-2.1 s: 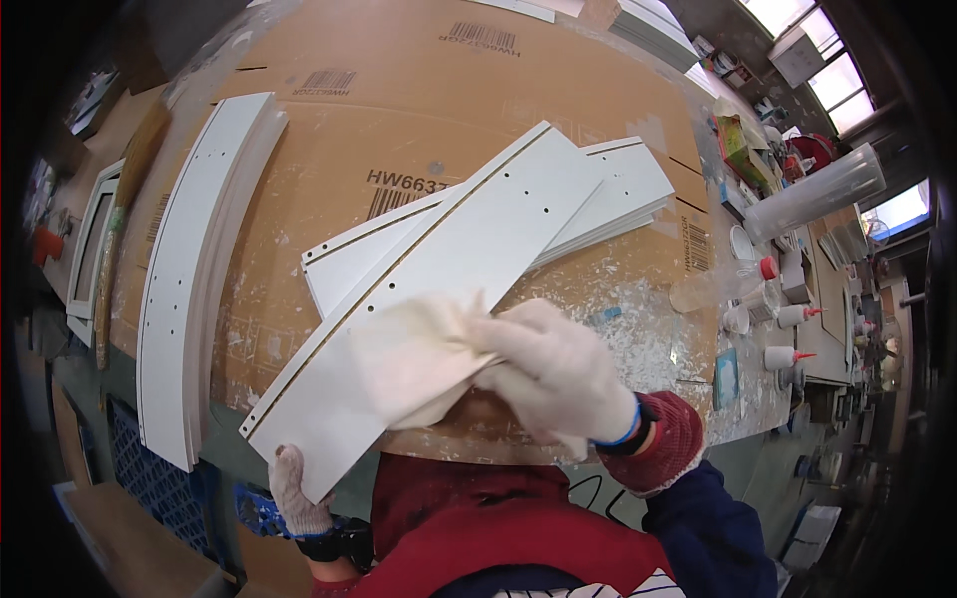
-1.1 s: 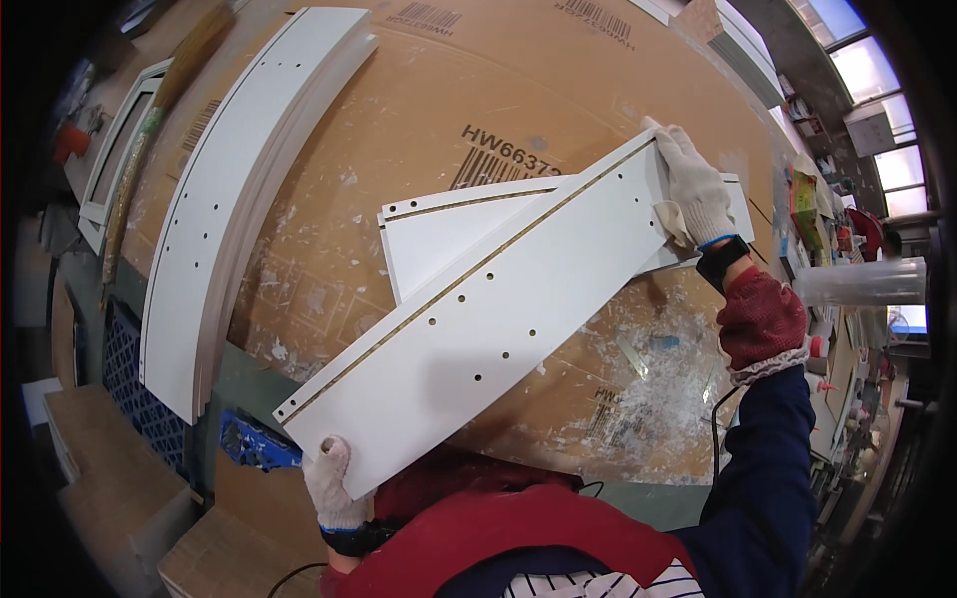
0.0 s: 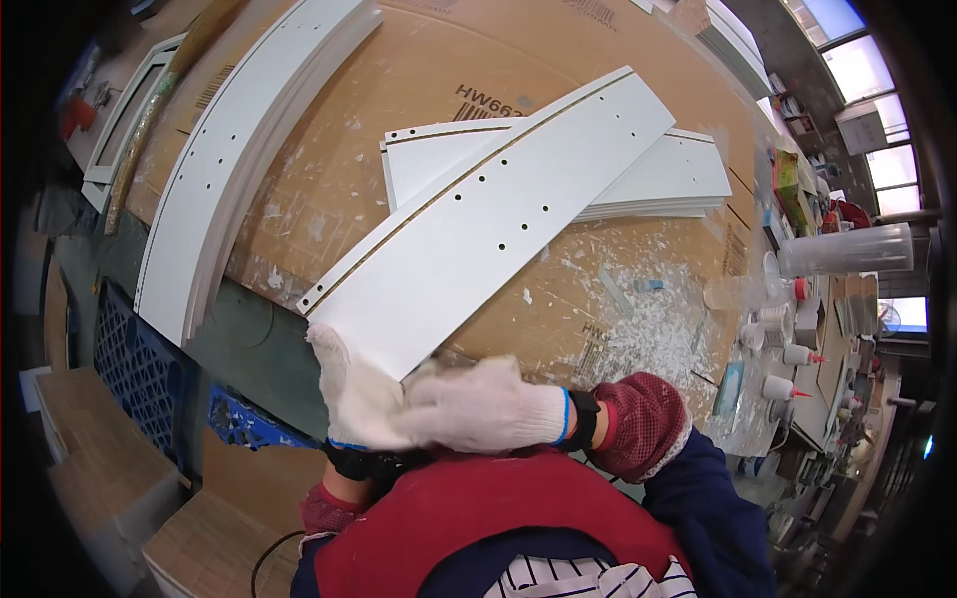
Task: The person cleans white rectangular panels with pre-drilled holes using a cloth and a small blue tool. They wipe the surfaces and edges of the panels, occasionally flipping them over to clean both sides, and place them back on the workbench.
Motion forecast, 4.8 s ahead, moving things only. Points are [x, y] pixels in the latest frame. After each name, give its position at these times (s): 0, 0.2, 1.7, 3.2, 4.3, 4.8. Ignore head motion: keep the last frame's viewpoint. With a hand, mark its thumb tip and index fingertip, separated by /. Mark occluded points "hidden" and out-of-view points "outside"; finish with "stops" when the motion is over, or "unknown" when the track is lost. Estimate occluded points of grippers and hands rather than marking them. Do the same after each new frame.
white panel with drilled holes and groove: [486, 214] [482, 208] [484, 205] [488, 224] [468, 228] [490, 205]
cream cloth: [374, 404] [500, 358] [527, 340] stops
metal scraper blade: [615, 290] [615, 290] [603, 270] [571, 118] hidden [387, 276]
left hand: [307, 332]/[367, 290] [350, 330]/[346, 303] [381, 342]/[361, 317] [347, 324]/[372, 289] [352, 322]/[357, 281] [378, 373]/[366, 341]
right hand: [434, 431]/[422, 415] [530, 374]/[519, 352] [616, 295]/[618, 286] [578, 133]/[578, 121] [386, 258]/[373, 245] [423, 288]/[424, 278]

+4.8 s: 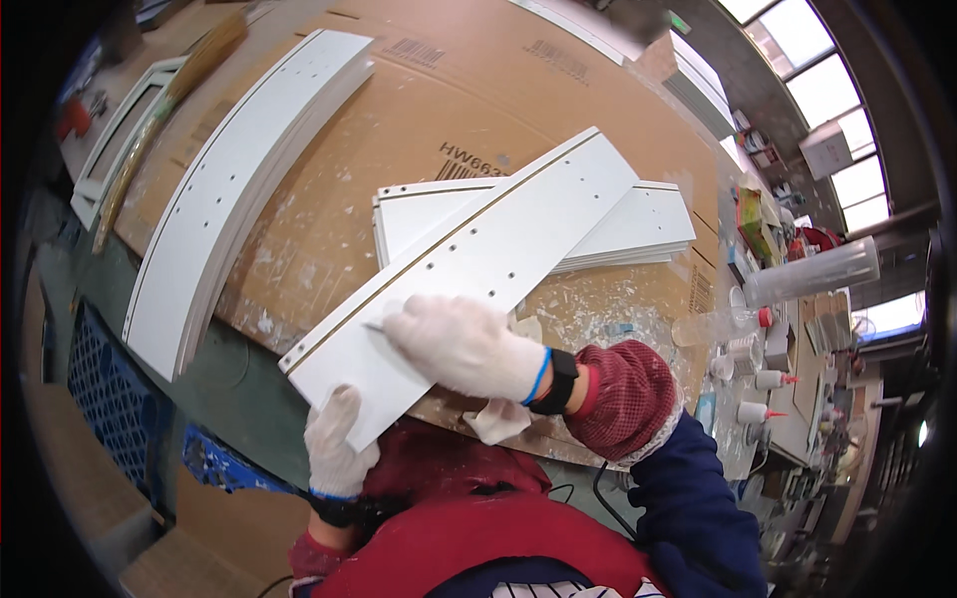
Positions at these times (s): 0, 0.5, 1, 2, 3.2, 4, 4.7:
white panel with drilled holes and groove: [471, 262] [407, 329] [404, 320] [402, 319] [402, 349] [386, 341] [398, 312]
metal scraper blade: [377, 327] [564, 146] [557, 323] [576, 343] stops
small blue tool: [619, 329] [619, 329] [619, 329] [640, 203] [575, 136] [610, 137] [620, 197]
left hand: [366, 420]/[356, 389] [289, 470]/[291, 462] [278, 475]/[258, 446] [273, 468]/[258, 440] [250, 489]/[254, 466] [241, 481]/[233, 464] [257, 462]/[251, 440]
right hand: [411, 340]/[411, 330] [576, 150]/[572, 148] [581, 341]/[573, 329] [645, 208]/[637, 185] [587, 126]/[583, 110] [625, 140]/[623, 124] [640, 197]/[639, 183]

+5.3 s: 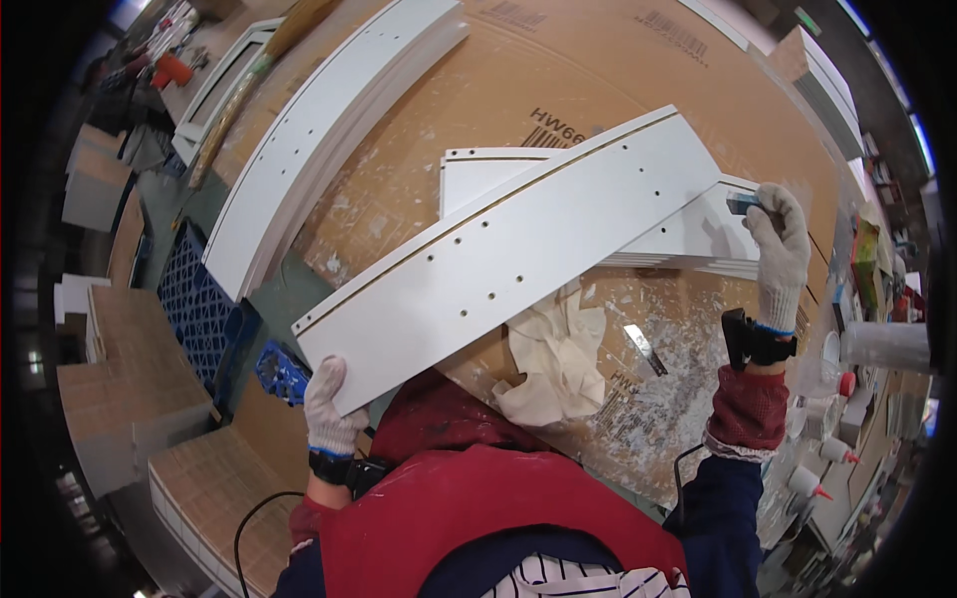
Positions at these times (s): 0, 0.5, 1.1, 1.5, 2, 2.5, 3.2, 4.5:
white panel with drilled holes and groove: [490, 263] [520, 240] [505, 255] [507, 259] [509, 261] [508, 259] [508, 255] [522, 237]
small blue tool: [743, 203] [653, 252] [564, 156] [544, 168] [544, 179] [549, 171] [546, 175] hidden
left hand: [333, 363]/[339, 355] [367, 359]/[394, 333] [391, 371]/[419, 348] [391, 375]/[421, 355] [394, 377]/[422, 357] [392, 378]/[423, 358] [392, 376]/[421, 351] [407, 366]/[427, 351]
right hand: [755, 213]/[762, 192] [657, 253]/[662, 220] [568, 164]/[566, 135] [556, 164]/[540, 135] [558, 174]/[541, 150] [557, 171]/[541, 148] [558, 173]/[549, 151] [347, 308]/[328, 298]

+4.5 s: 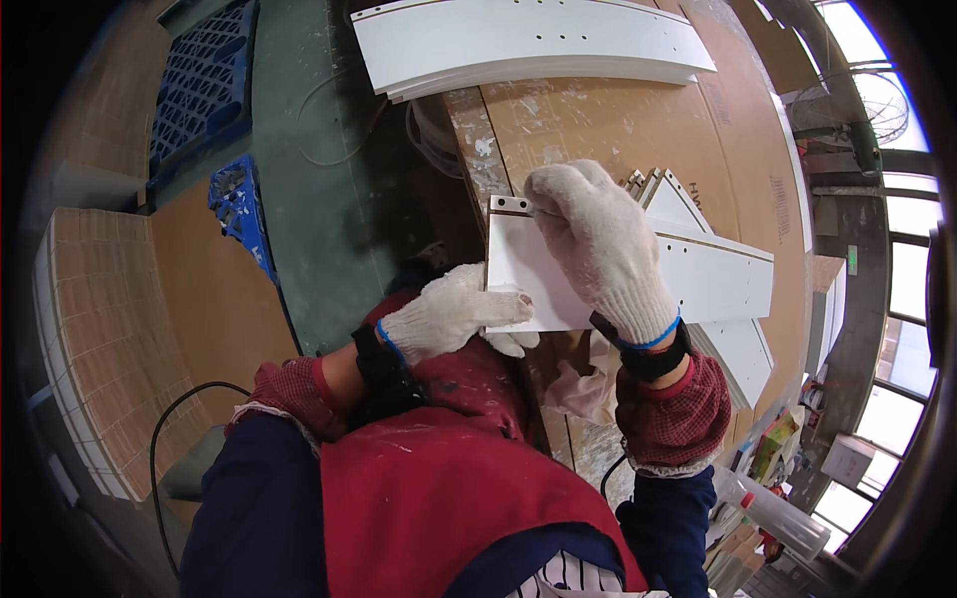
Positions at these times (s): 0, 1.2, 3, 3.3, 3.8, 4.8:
white panel with drilled holes and groove: [665, 272] [631, 272] [647, 271] [649, 270] [646, 266] [656, 269]
small blue tool: hidden [617, 217] [619, 354] [631, 364] [573, 319] hidden
left hand: [525, 304]/[537, 299] [479, 244]/[530, 278] [524, 280]/[515, 240] [428, 246]/[438, 209] [487, 289]/[494, 285] [497, 287]/[502, 288]
right hand: [538, 216]/[531, 191] [634, 224]/[635, 206] [618, 368]/[637, 358] [628, 380]/[650, 370] [589, 339]/[596, 321] [484, 248]/[475, 239]

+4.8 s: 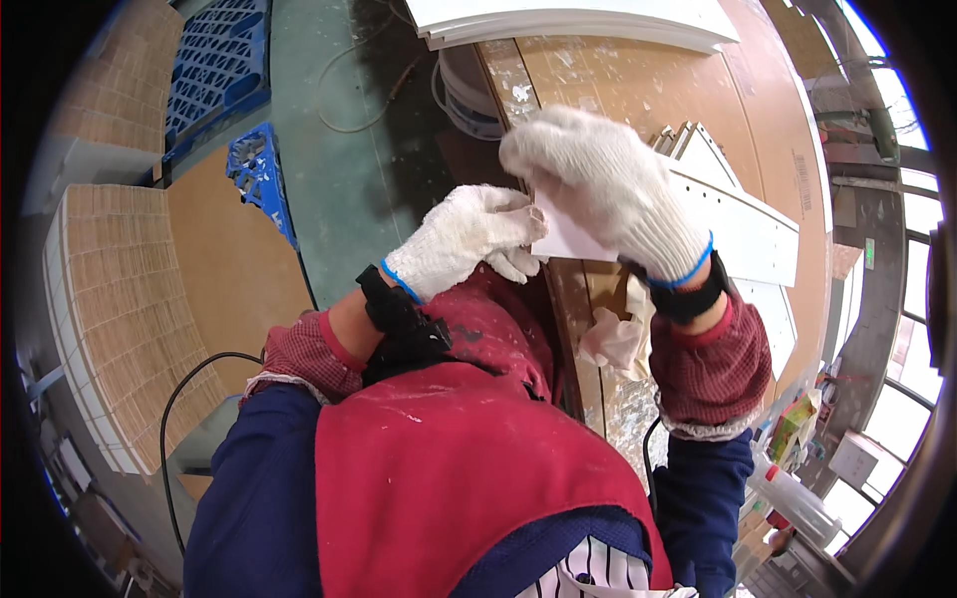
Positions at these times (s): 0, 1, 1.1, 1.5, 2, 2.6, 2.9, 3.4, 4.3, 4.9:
white panel with drilled holes and groove: [691, 217] [693, 216] [692, 215] [685, 214] [693, 284] [711, 294] [710, 290] [714, 288] [710, 285] [716, 281]
small blue tool: hidden [683, 367] [685, 364] [677, 328] [650, 411] [638, 425] [634, 422] [620, 424] [632, 439] [639, 449]
left hand: [540, 219]/[541, 225] [524, 199]/[574, 186] [504, 181]/[561, 165] [563, 109]/[539, 114] [614, 297]/[599, 296] [642, 354]/[630, 351] [642, 351]/[630, 347] [635, 322]/[630, 311] [655, 336]/[682, 344] [657, 340]/[685, 345]
right hand: [529, 174]/[521, 166] [689, 373]/[694, 365] [692, 370]/[698, 360] [686, 329]/[692, 311] [634, 417]/[656, 408] [609, 416]/[631, 425] [603, 425]/[613, 431] [601, 426]/[613, 428] [588, 418]/[612, 384] [620, 454]/[644, 441]

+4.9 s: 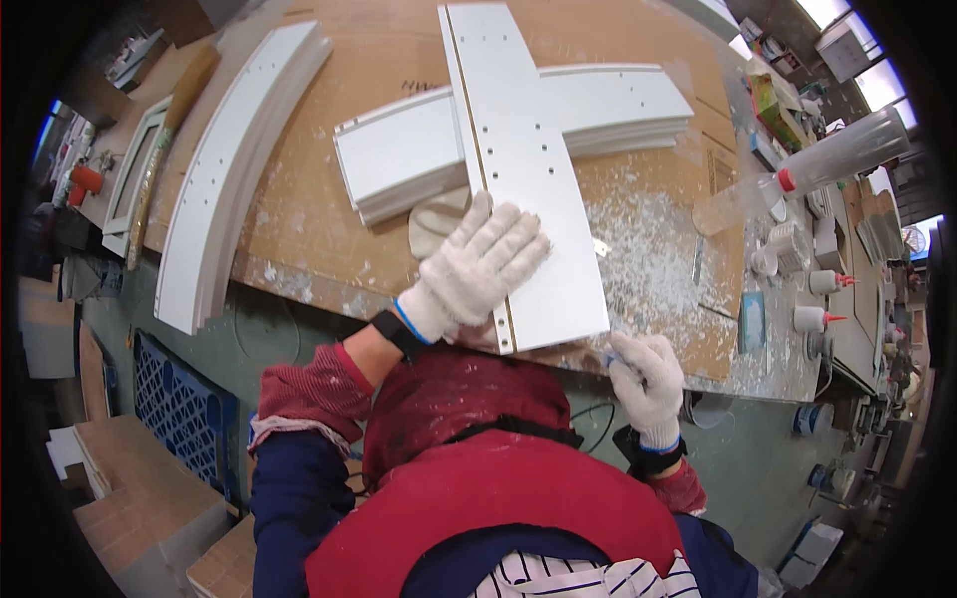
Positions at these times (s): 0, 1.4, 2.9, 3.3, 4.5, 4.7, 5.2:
white panel with drilled holes and groove: [516, 157] [377, 131] [383, 194] [412, 241] [434, 241] [440, 238] [437, 249]
metal scraper blade: [601, 248] [601, 248] [448, 162] [368, 158] [465, 104] [556, 40] [379, 107]
small blue tool: [607, 359] [615, 271] [625, 188] stops
left hand: [515, 270]/[539, 242] [261, 277]/[278, 245] [274, 331]/[293, 322] [295, 414]/[297, 406] stops
right hand: [621, 364]/[619, 337] [633, 262]/[634, 239] [488, 200]/[482, 190] [418, 200]/[406, 186] [510, 113]/[503, 111] [567, 57]/[569, 55] [432, 127]/[435, 125]

